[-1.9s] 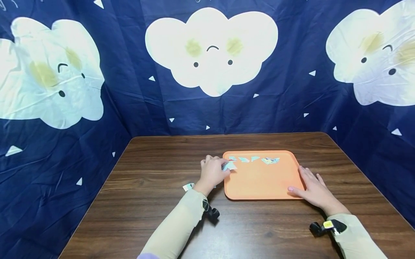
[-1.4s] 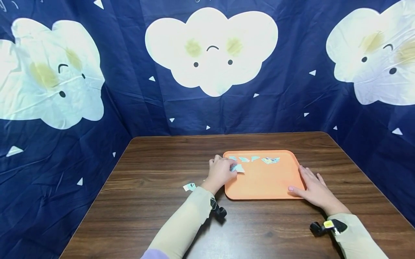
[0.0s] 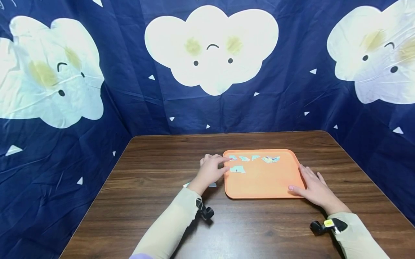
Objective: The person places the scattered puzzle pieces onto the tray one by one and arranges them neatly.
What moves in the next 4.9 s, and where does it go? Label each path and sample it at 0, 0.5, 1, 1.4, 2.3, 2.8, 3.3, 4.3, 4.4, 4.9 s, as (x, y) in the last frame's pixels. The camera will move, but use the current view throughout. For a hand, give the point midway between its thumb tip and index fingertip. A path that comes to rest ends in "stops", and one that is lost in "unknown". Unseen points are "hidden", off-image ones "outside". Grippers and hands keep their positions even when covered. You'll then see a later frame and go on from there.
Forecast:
plain light blue puzzle piece: (212, 185) (212, 185) (212, 185) (209, 182) (213, 177) (224, 171) (237, 167) (253, 167) stops
left hand: (224, 164) (209, 171) (205, 179) (203, 181) (206, 178) (218, 173) (231, 169) (247, 169) stops

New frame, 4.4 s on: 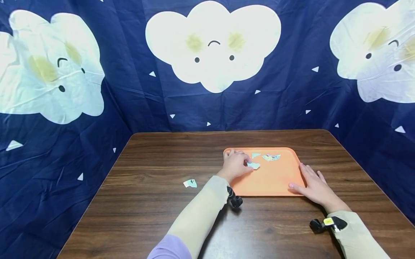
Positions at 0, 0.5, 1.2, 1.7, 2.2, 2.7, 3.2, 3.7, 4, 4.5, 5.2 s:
light blue puzzle piece with a dark patch: (190, 183) (190, 183) (190, 183) (190, 183) (190, 183) (190, 183) (191, 181) (190, 184) (199, 178) (212, 169) (242, 160)
left hand: (247, 168) (248, 169) (227, 152) (198, 162) (187, 174) (184, 179) (187, 180) (185, 185) (193, 178) (209, 169) (237, 159)

